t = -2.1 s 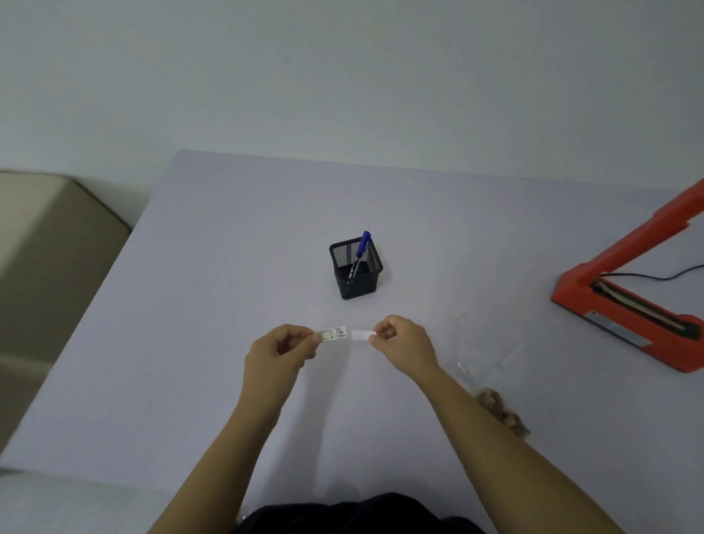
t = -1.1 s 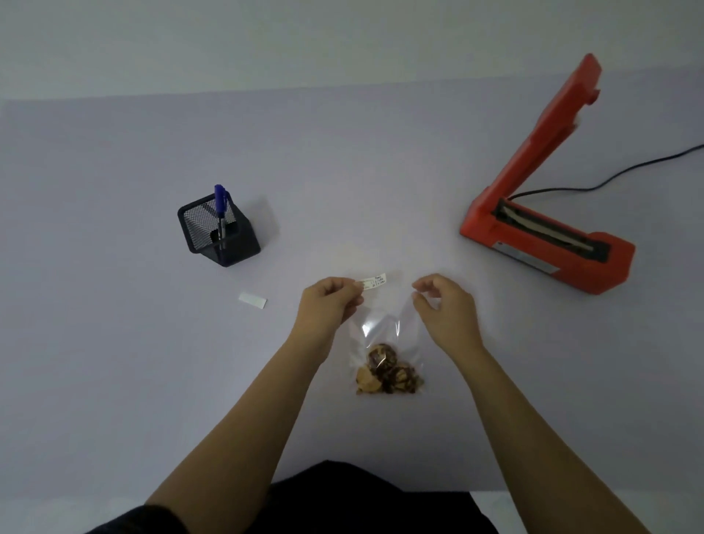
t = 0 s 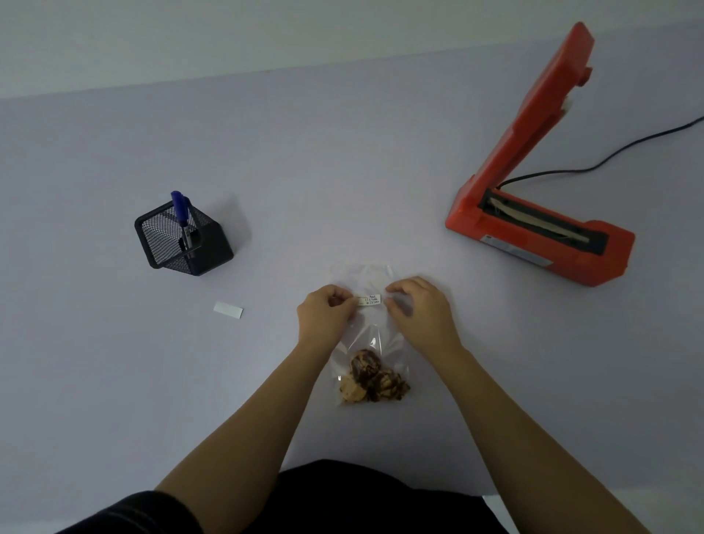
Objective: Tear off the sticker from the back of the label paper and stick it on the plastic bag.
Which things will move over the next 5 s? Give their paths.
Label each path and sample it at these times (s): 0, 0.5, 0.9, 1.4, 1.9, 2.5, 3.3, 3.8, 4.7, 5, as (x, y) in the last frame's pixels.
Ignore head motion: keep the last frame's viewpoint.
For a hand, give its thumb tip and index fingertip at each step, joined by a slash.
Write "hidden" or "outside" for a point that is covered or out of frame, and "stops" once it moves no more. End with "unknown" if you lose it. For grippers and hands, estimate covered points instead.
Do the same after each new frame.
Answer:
small printed label sticker: (370, 299) (369, 302) (368, 304) (366, 302) (363, 302) (365, 302) (371, 300) (336, 160) (333, 93) (333, 94)
clear plastic bag of dried slices: (371, 348) (371, 348) (371, 348) (371, 348) (371, 348) (371, 348) (370, 344) (340, 207) (334, 128) (333, 131)
left hand: (355, 297)/(354, 300) (352, 299)/(354, 300) (350, 299)/(348, 299) (340, 333)/(359, 308) (342, 320)/(349, 294) (352, 324)/(348, 288) (345, 354)/(324, 327) (313, 206)/(292, 188) (308, 133)/(292, 124) (261, 159)/(233, 133)
right hand: (387, 298)/(388, 291) (379, 300)/(387, 290) (383, 299)/(387, 292) (391, 316)/(387, 297) (382, 322)/(376, 292) (374, 321)/(382, 285) (383, 383)/(414, 332) (348, 225)/(370, 196) (342, 141)/(362, 123) (325, 195)/(338, 177)

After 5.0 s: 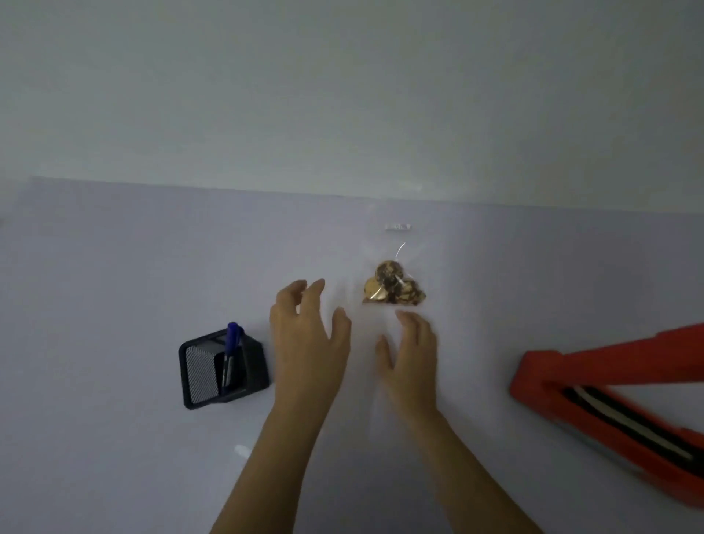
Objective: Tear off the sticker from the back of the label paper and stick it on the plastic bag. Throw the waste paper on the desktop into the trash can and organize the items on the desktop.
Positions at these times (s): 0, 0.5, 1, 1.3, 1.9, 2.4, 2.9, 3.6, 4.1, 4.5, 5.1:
white label backing paper: (242, 451) (242, 451) (242, 451) (242, 451) (242, 451) (243, 460) (238, 471) outside outside hidden hidden
black mesh pen holder with blue pen: (223, 368) (267, 304) (332, 193) stops
left hand: (332, 310)/(307, 277) (290, 311)/(251, 266) (352, 205)/(325, 168) (358, 211)/(315, 165) (238, 464)/(211, 444) (238, 463)/(231, 446) (231, 486)/(232, 459) outside outside outside outside
right hand: (381, 338)/(396, 316) (359, 368)/(379, 334) (357, 369)/(379, 334) (359, 367)/(380, 334) (279, 494)/(305, 444) (279, 493)/(306, 438) (275, 496)/(305, 437) outside outside outside outside

